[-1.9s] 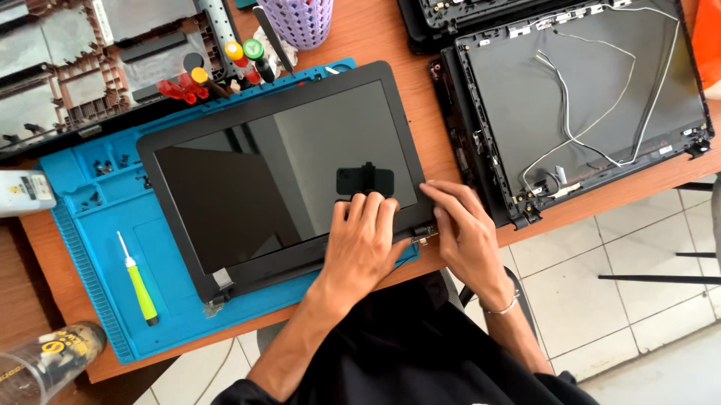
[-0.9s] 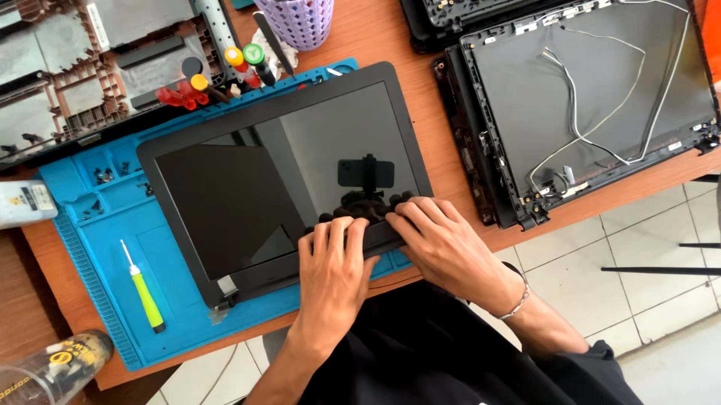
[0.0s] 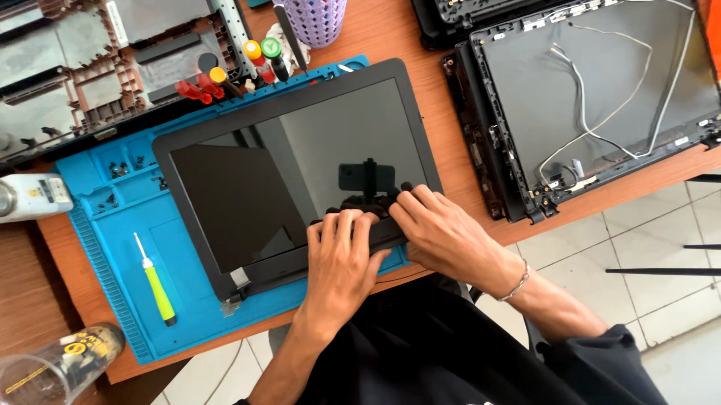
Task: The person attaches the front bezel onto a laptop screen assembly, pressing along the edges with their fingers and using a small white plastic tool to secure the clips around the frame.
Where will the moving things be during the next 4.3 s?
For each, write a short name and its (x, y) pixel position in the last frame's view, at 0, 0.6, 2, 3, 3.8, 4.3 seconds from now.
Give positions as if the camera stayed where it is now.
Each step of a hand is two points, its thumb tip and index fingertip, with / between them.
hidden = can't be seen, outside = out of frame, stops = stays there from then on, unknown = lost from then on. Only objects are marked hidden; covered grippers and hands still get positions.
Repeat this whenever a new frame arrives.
laptop screen assembly with black bezel: (302, 177) (306, 177) (306, 177) (306, 177) (301, 188) (295, 195)
left hand: (386, 252)/(375, 218) (387, 253)/(375, 217) (390, 251)/(377, 216) (393, 250)/(377, 217) (336, 276)/(304, 246) (286, 312)/(248, 264)
right hand: (414, 249)/(402, 220) (412, 253)/(393, 214) (414, 251)/(399, 215) (411, 251)/(396, 214) (362, 280)/(344, 234) (336, 280)/(322, 245)

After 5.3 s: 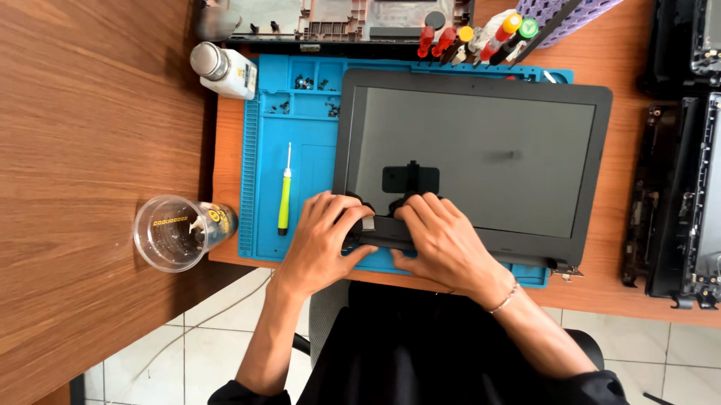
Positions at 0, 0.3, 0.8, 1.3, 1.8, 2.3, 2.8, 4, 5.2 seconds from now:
left hand: (374, 251)/(371, 214) (373, 250)/(371, 211) (374, 252)/(368, 212) (373, 251)/(371, 213) (371, 253)/(367, 216) (372, 253)/(367, 218) (372, 252)/(369, 215) (366, 249)/(367, 214) (359, 250)/(357, 217)
right hand: (398, 248)/(403, 218) (384, 248)/(390, 213) (388, 248)/(388, 216) (385, 248)/(386, 211) (388, 253)/(390, 219) (385, 250)/(384, 213) (380, 250)/(381, 212) (389, 251)/(394, 219) (377, 246)/(377, 209)

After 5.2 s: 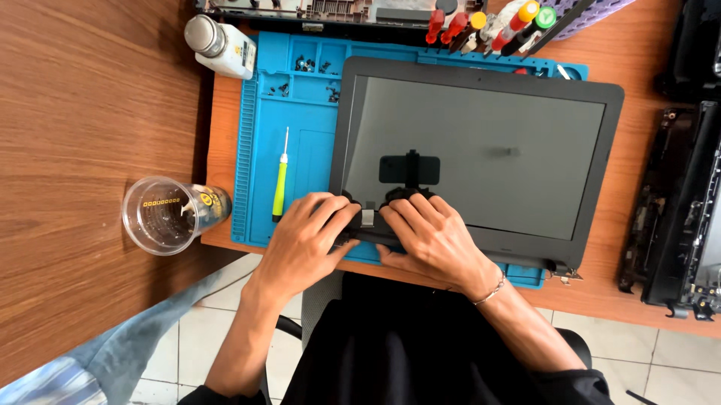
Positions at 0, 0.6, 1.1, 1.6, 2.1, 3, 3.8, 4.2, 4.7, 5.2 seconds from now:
laptop screen assembly with black bezel: (472, 161) (466, 159) (464, 156) (472, 153) (471, 153) (463, 139) (476, 133) (475, 136) (472, 133) (468, 137)
left hand: (355, 242)/(355, 208) (355, 239)/(354, 207) (379, 248)/(376, 196) (474, 254)/(484, 216) (489, 255)/(500, 218) (479, 248)/(500, 209) (523, 246)/(554, 212) (525, 252)/(552, 212) (544, 253)/(567, 214) (544, 256)/(568, 217)
right hand: (374, 239)/(376, 201) (390, 248)/(393, 210) (447, 253)/(444, 213) (508, 268)/(518, 227) (513, 265)/(522, 225) (599, 142)/(608, 132) (606, 202)/(625, 164) (561, 276)/(586, 225) (569, 276)/(583, 240) (577, 271)/(588, 231)

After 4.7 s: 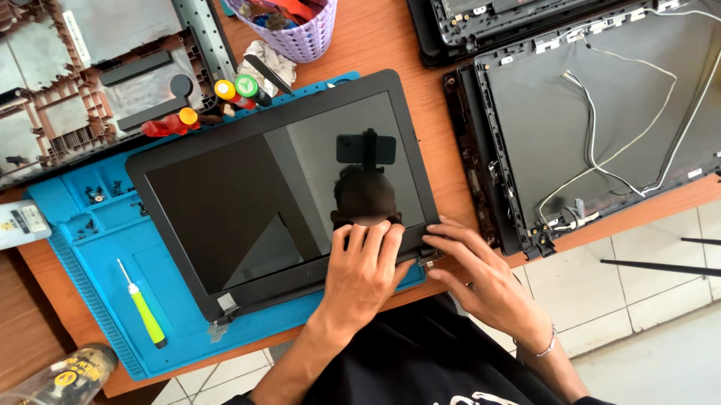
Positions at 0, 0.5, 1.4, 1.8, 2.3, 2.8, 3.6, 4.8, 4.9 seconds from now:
left hand: (408, 260)/(400, 226) (409, 263)/(403, 228) (400, 268)/(395, 234) (406, 269)/(396, 236) (406, 269)/(396, 236) (410, 269)/(394, 243) (408, 268)/(393, 242) (406, 272)/(392, 252) (408, 271)/(395, 251)
right hand: (431, 275)/(427, 240) (443, 260)/(431, 225) (451, 264)/(424, 226) (452, 265)/(420, 228) (444, 265)/(411, 232) (443, 261)/(415, 237) (438, 266)/(416, 237) stops

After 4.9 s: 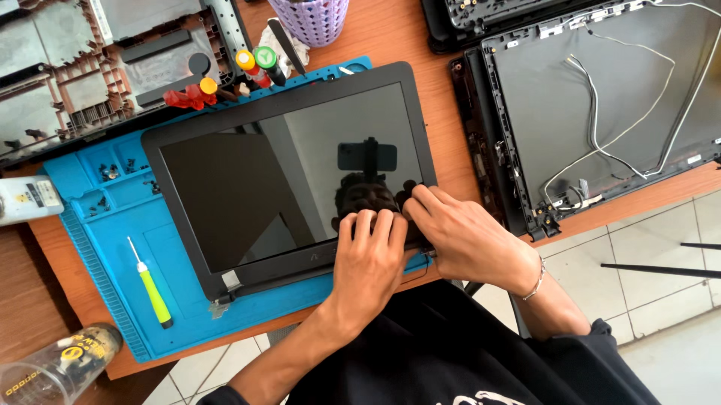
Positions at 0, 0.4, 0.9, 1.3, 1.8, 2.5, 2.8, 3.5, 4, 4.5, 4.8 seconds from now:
laptop screen assembly with black bezel: (295, 178) (294, 176) (294, 177) (296, 178) (297, 178) (296, 182) (298, 178) (304, 181) (299, 193) stops
left hand: (412, 249)/(400, 226) (410, 246)/(394, 216) (412, 248)/(397, 224) (414, 250)/(400, 224) (407, 254)/(390, 226) (407, 253)/(390, 227) (405, 252)/(389, 223) (309, 280)/(291, 247) (285, 293)/(262, 262) (285, 290)/(260, 252) (265, 299)/(241, 265)
right hand: (440, 245)/(417, 214) (443, 243)/(415, 212) (439, 243)/(419, 217) (440, 246)/(420, 217) (439, 244)/(420, 215) (438, 247)/(419, 218) (438, 248)/(416, 216) (428, 268)/(404, 213) (304, 300)/(284, 252) (302, 289)/(291, 256) (297, 289)/(287, 256)

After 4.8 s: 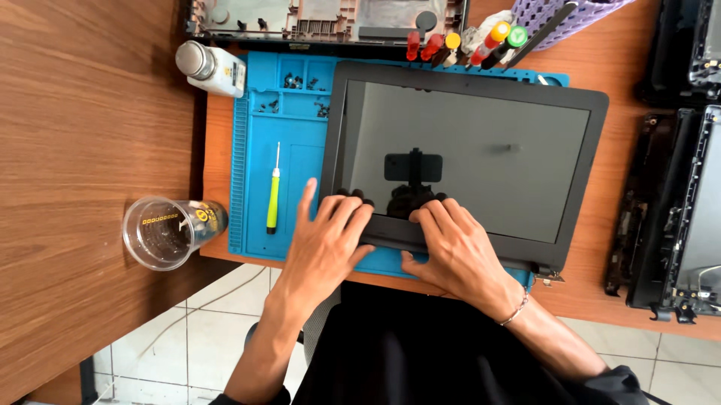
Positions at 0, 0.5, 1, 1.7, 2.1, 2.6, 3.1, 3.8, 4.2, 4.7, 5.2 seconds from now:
right hand: (408, 252)/(417, 218) (390, 251)/(401, 215) (382, 244)/(391, 214) (377, 245)/(391, 216) (379, 247)/(389, 218) (381, 244)/(389, 221) (388, 249)/(390, 224) (384, 250)/(384, 222) (384, 250)/(385, 222) (380, 247)/(378, 218) (379, 250)/(379, 220)

